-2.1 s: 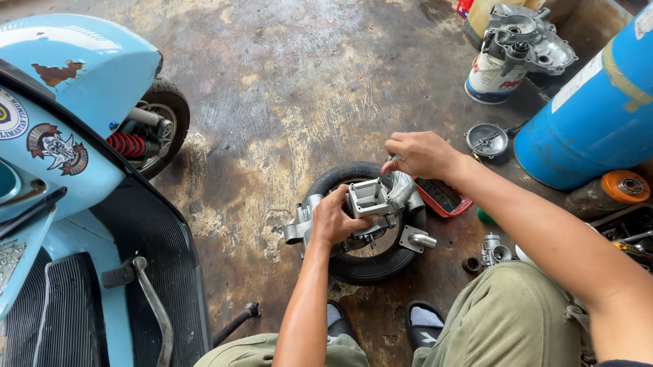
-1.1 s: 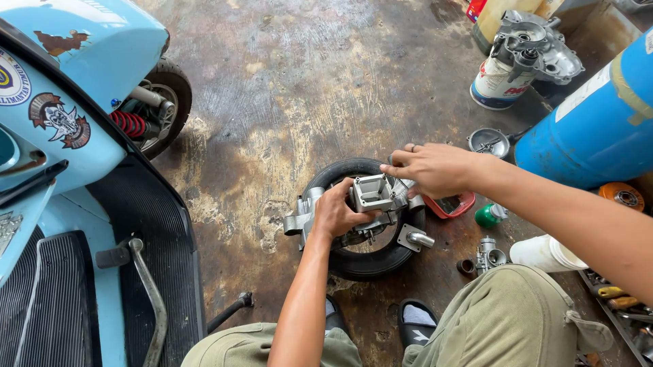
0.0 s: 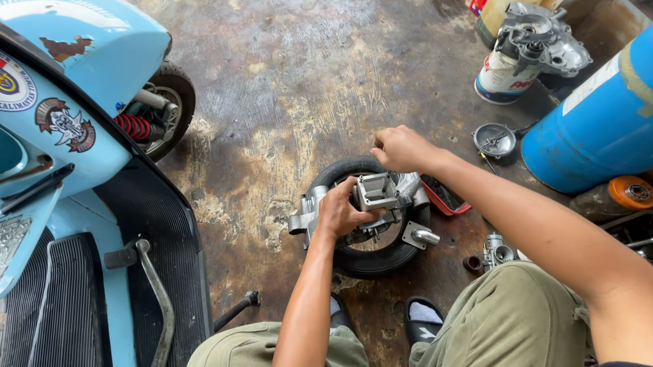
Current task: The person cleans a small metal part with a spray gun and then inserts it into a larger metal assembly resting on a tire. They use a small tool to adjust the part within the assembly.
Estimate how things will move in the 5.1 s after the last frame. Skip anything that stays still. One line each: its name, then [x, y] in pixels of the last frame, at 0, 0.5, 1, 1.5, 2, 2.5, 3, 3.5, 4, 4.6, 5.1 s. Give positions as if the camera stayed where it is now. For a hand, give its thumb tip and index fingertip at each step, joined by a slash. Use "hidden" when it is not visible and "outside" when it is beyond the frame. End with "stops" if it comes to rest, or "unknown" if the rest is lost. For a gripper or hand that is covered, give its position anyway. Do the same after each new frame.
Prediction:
small metal hex key: [387, 177] [387, 178] [388, 178] [390, 171] [388, 176] [389, 175] [386, 178] [384, 181] [381, 184] [395, 156] [393, 159]
left hand: [380, 216]/[364, 188] [379, 215]/[364, 187] [381, 215]/[365, 187] [380, 214]/[364, 186] [379, 213]/[363, 185] [379, 213]/[363, 185] [379, 213]/[365, 184] [380, 215]/[365, 185] [379, 218]/[361, 182] [333, 174]/[349, 163] [349, 161]/[355, 149]
right hand: [374, 154]/[382, 154] [373, 172]/[377, 171] [373, 151]/[371, 150] [388, 162]/[387, 142] [394, 162]/[420, 162] [389, 159]/[402, 175] [381, 159]/[382, 163] [380, 189]/[376, 181] [383, 178]/[379, 178] [402, 160]/[392, 154] [397, 164]/[388, 159]

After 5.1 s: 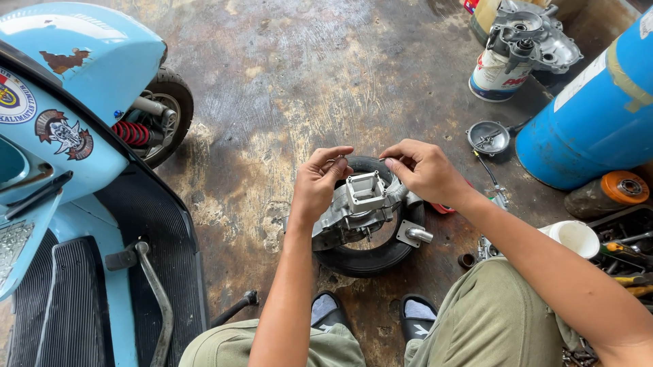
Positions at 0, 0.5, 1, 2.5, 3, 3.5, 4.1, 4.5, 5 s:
small metal hex key: [387, 159] [377, 177] [360, 186] [367, 178] [371, 188] [369, 190] [372, 185] stops
small metal bolt: [338, 158] [351, 187] [358, 199] [364, 188] [366, 185] [365, 186] [368, 182] [368, 178] [365, 177]
left hand: [343, 162]/[349, 150] [348, 192]/[352, 179] [357, 202]/[354, 176] [363, 190]/[365, 176] [362, 184]/[364, 178] [359, 181]/[357, 176] [364, 179]/[361, 174] [362, 177]/[362, 173] [359, 177]/[357, 171]
right hand: [390, 164]/[382, 160] [381, 161]/[373, 156] [365, 172]/[360, 171] [372, 162]/[366, 154] [396, 175]/[377, 186] [379, 197]/[374, 194] [380, 190]/[376, 191] stops

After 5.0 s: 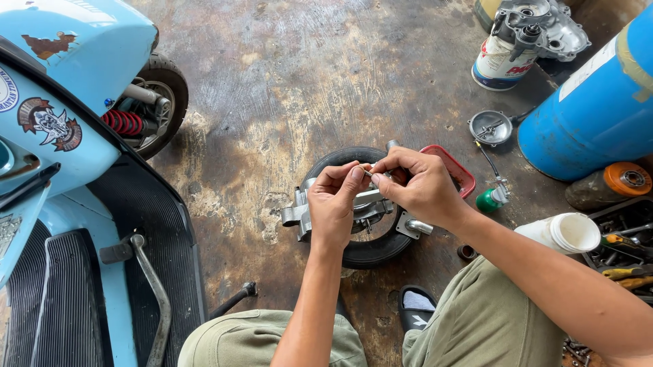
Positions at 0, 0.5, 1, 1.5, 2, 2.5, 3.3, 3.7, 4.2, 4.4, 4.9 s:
small metal hex key: [369, 174] [372, 173] [377, 174] [376, 171] [376, 169] [374, 171] [373, 171] [361, 174] [356, 181] stops
small metal bolt: [363, 169] [366, 169] [370, 170] [342, 165] [353, 176] [358, 183] [359, 185] [356, 183] [356, 184] hidden hidden
left hand: [357, 170]/[355, 164] [362, 172]/[358, 166] [361, 172]/[360, 167] [336, 164]/[333, 158] [352, 183]/[353, 175] [355, 188]/[360, 183] [356, 188]/[359, 181] [356, 189]/[354, 175] [358, 189]/[352, 176] [356, 188]/[354, 177] [355, 189]/[356, 182]
right hand: [378, 180]/[375, 180] [380, 179]/[379, 180] [384, 180]/[382, 182] [394, 247]/[398, 243] [401, 161]/[378, 163] [378, 153]/[369, 149] [377, 157]/[370, 153] [363, 162]/[355, 161] [352, 171]/[346, 169] stops

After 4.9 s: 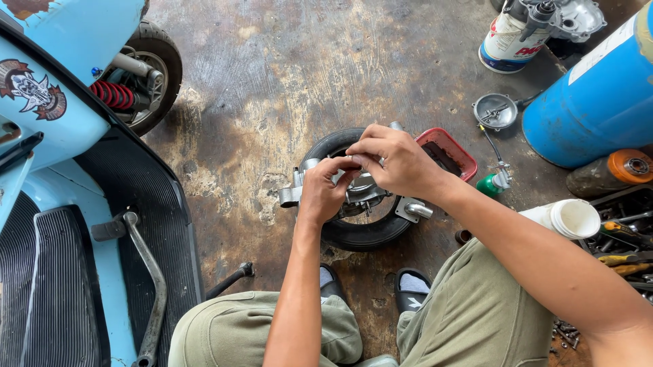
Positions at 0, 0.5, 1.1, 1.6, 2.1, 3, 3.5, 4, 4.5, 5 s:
left hand: [359, 173]/[360, 166] [358, 173]/[361, 164] [362, 171]/[360, 169] [360, 167]/[359, 165] [359, 170]/[359, 164] [356, 174]/[361, 159] [352, 174]/[360, 166] [348, 173]/[355, 157] [365, 187]/[347, 147] [364, 188]/[345, 148]
right hand: [356, 156]/[349, 153] [359, 156]/[367, 149] [363, 169]/[352, 154] [356, 152]/[346, 138] [357, 154]/[370, 147] [359, 152]/[358, 142] [361, 166]/[358, 158] [348, 147]/[366, 155] [355, 142]/[352, 127] [361, 154]/[372, 151]

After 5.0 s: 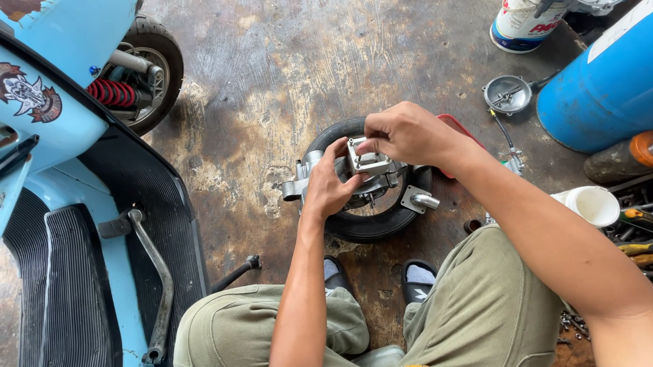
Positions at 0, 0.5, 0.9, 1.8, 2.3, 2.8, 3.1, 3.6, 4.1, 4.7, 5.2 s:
small metal hex key: [359, 158] [361, 157] [363, 157] [358, 156] [361, 151] [358, 158] [361, 137] [361, 159] stops
left hand: [366, 180]/[345, 140] [368, 171]/[346, 136] [365, 163]/[363, 160] [368, 179]/[335, 133] [369, 178]/[336, 134] [370, 179]/[339, 135] [370, 179]/[339, 137] [370, 179]/[339, 137] [369, 178]/[339, 136] [365, 176]/[354, 145] [368, 178]/[350, 142]
right hand: [361, 146]/[372, 142] [356, 145]/[363, 148] [378, 158]/[361, 155] [358, 147]/[348, 141] [360, 150]/[362, 131] [357, 155]/[376, 157] [366, 144]/[365, 136] [363, 155]/[369, 155] [375, 155]/[370, 150] [346, 183]/[351, 179] [372, 143]/[386, 141]

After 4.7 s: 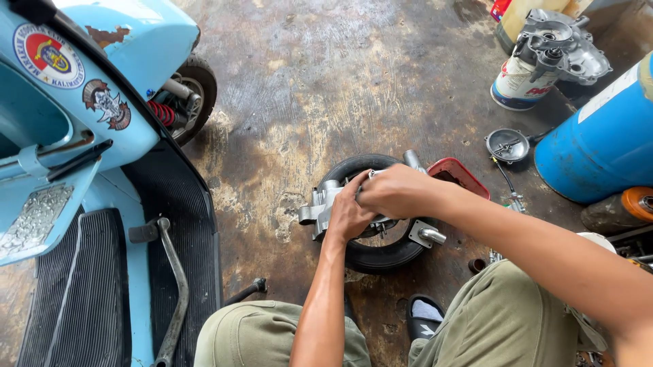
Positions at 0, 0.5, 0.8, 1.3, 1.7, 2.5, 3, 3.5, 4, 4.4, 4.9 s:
right hand: [367, 205]/[371, 202] [391, 171]/[404, 170] [405, 201]/[409, 200] [365, 205]/[364, 192] [380, 165]/[392, 162] [356, 166]/[361, 163] [400, 204]/[409, 201] [378, 202]/[377, 201] [364, 182]/[356, 174] [397, 170]/[407, 172] [394, 213]/[386, 207]

